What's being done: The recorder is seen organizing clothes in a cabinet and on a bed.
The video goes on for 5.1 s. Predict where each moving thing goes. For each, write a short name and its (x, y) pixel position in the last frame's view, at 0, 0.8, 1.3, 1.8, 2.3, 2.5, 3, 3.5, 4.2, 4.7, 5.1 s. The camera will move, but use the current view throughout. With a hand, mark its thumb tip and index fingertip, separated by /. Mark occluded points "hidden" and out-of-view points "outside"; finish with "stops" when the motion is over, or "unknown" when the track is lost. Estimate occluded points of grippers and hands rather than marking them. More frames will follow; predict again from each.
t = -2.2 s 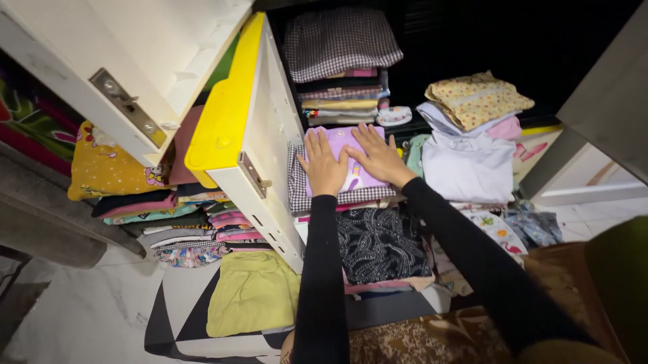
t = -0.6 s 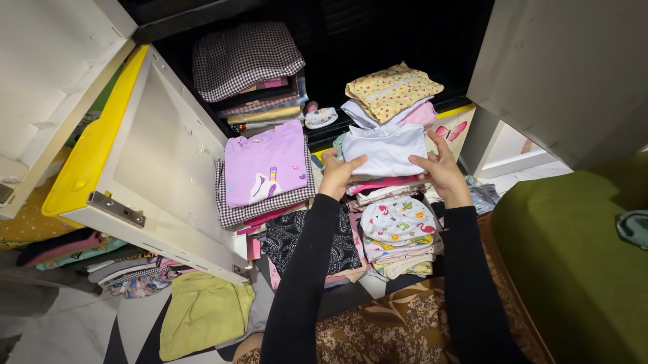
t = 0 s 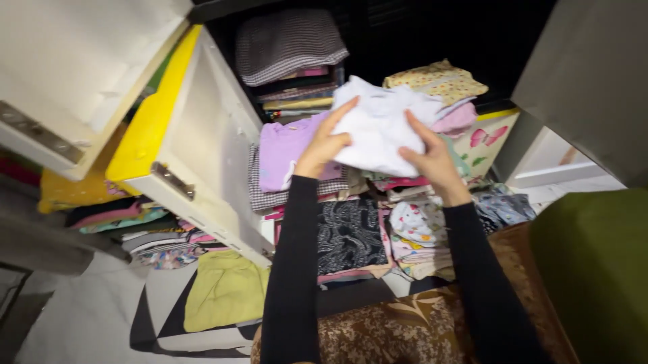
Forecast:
folded white T-shirt: (383, 125) (302, 137) (301, 136) (292, 148) (292, 148) (292, 148) (292, 148) (292, 148) (292, 148) (292, 148) hidden
yellow floral garment: (440, 83) (440, 83) (440, 83) (440, 83) (436, 84) (443, 78) (460, 122) (447, 124) (413, 153) (365, 127) (306, 133)
left hand: (350, 141)/(358, 97) (316, 136)/(303, 113) (328, 146)/(299, 119) (441, 118)/(442, 96) (436, 102)/(440, 84) (436, 90)/(442, 65) (415, 146)/(447, 116) (392, 147)/(389, 109) (356, 113)/(371, 122) (316, 120)/(299, 89) (264, 140)/(252, 116)
right hand: (399, 152)/(408, 113) (330, 150)/(319, 113) (364, 156)/(361, 131) (499, 112)/(488, 104) (516, 107)/(500, 98) (516, 105)/(485, 102) (547, 118)/(505, 95) (504, 123)/(488, 104) (457, 137)/(447, 124) (414, 116)/(392, 116) (330, 111)/(323, 114)

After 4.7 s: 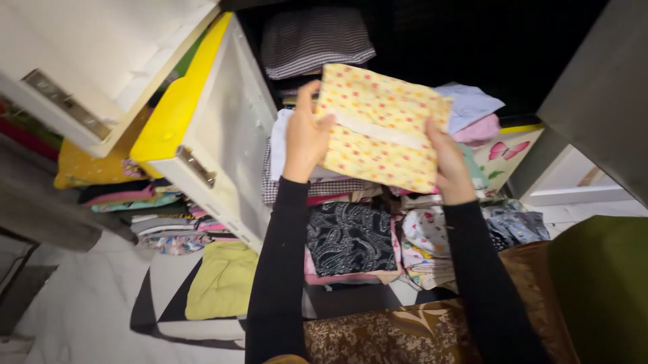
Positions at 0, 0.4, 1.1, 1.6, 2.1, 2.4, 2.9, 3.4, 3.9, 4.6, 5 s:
yellow floral garment: (380, 128) (318, 130) (317, 142) (325, 140) stops
pale blue buttoned shirt: (470, 104) (470, 104) (470, 104) (470, 104) (448, 94) (445, 93) (454, 94) (479, 65) (436, 74) (338, 125) (285, 115)
left hand: (331, 117)/(316, 84) (276, 134)/(266, 109) (304, 132)/(290, 115) (307, 131)/(291, 117) (307, 133)/(290, 118) (305, 132)/(289, 118) (305, 131)/(288, 117) (305, 131)/(288, 117) (317, 118)/(311, 104) (327, 126)/(339, 117) (282, 132)/(281, 121)
right hand: (432, 120)/(409, 119) (345, 110)/(338, 113) (306, 132)/(314, 110) (365, 119)/(384, 102) (442, 115)/(465, 92) (446, 108)/(456, 101) (426, 123)/(436, 89) (492, 65)/(492, 71) (492, 69)/(469, 64) (391, 149)/(392, 113) (334, 126)/(345, 84)

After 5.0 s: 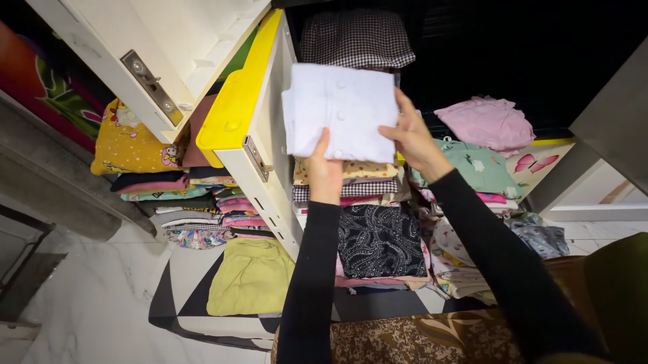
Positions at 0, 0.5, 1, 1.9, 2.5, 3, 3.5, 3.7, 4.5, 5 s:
pale blue buttoned shirt: (342, 113) (344, 132) (349, 133) (356, 135) (338, 147) stops
folded light pink garment: (486, 123) (486, 123) (486, 123) (486, 123) (493, 117) (489, 122) (541, 72) (528, 88) (330, 118) (332, 123)
left hand: (326, 131)/(322, 120) (309, 154)/(293, 125) (347, 136)/(332, 114) (342, 139)/(329, 116) (375, 139)/(355, 110) (377, 142)/(355, 113) (376, 142)/(355, 112) (377, 142)/(358, 114) (287, 139)/(292, 128) (304, 147)/(292, 136)
right hand: (380, 129)/(392, 88) (379, 145)/(394, 103) (354, 141)/(357, 114) (375, 135)/(394, 118) (442, 133)/(479, 97) (472, 136)/(479, 111) (565, 77)/(543, 76) (553, 101)/(528, 94) (340, 156)/(314, 131) (317, 138)/(319, 108)

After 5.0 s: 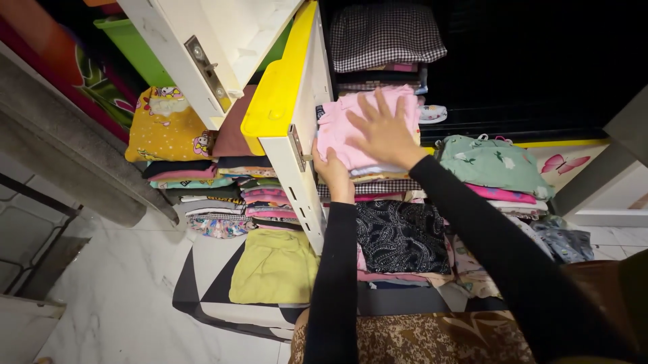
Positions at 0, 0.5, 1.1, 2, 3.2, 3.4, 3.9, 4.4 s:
folded light pink garment: (367, 127) (367, 127) (369, 127) (381, 120) (381, 120) (381, 120) (371, 127) (360, 130)
left hand: (331, 148)/(319, 137) (338, 147)/(316, 139) (338, 121)/(327, 111) (407, 107)/(402, 92) (412, 86)/(408, 88) (409, 86)/(405, 92) (405, 81)/(404, 85) (373, 92)/(362, 73)
right hand: (346, 140)/(349, 110) (364, 145)/(358, 129) (372, 150)/(364, 132) (419, 125)/(415, 107) (425, 157)/(413, 165) (422, 146)/(408, 155) (421, 152)/(409, 158) (415, 131)/(390, 140)

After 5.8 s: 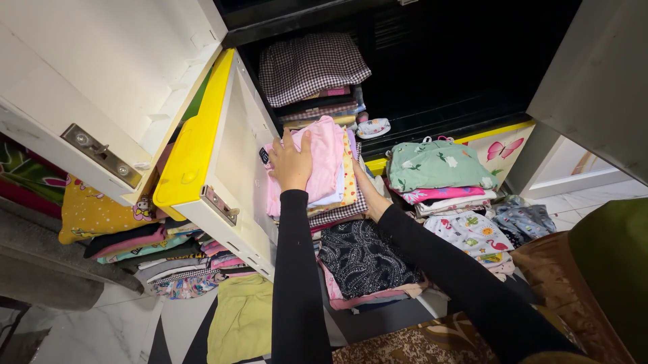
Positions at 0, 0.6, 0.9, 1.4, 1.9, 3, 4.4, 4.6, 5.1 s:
folded light pink garment: (307, 164) (306, 168) (317, 148) stops
rolled white and pink socks: (373, 127) (373, 127) (373, 127) (372, 108) (383, 111) (401, 118) (402, 165) stops
clothes stack with checkered top: (314, 80) (314, 80) (314, 80) (321, 61) (320, 60) (325, 65) (319, 63) (320, 60) (327, 65)
left hand: (309, 136)/(287, 129) (345, 128)/(333, 111) (362, 138)/(345, 122) (355, 76)/(337, 32) (333, 55)/(323, 38) (337, 66)/(330, 41) (326, 91)/(320, 34) (324, 90)/(316, 30) (331, 86)/(322, 38)
right hand: (351, 158)/(334, 162) (346, 156)/(342, 166) (402, 98)/(396, 99) (369, 123)/(372, 89) (380, 121)/(382, 104) (407, 126)/(401, 111) (360, 109)/(361, 105) (355, 107)/(358, 103) (367, 108)/(363, 103)

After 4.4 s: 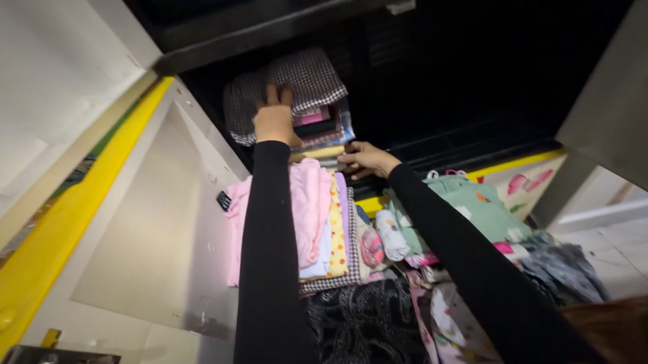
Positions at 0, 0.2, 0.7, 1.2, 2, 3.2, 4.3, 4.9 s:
clothes stack with checkered top: (293, 109) (293, 106) (302, 110) (395, 93) (476, 78) (470, 76) (470, 82) (471, 84)
left hand: (299, 144)/(287, 84) (296, 143)/(281, 79) (305, 138)/(289, 86) (396, 129)/(391, 63) (438, 112)/(454, 45) (412, 105)/(415, 114) (425, 106)/(415, 91) (437, 168)/(427, 152)
right hand: (341, 157)/(343, 151) (334, 158)/(339, 150) (349, 155)/(345, 148) (439, 140)/(434, 132) (581, 59)/(593, 43) (489, 64)/(483, 48) (465, 113)/(470, 52) (471, 114)/(473, 54)

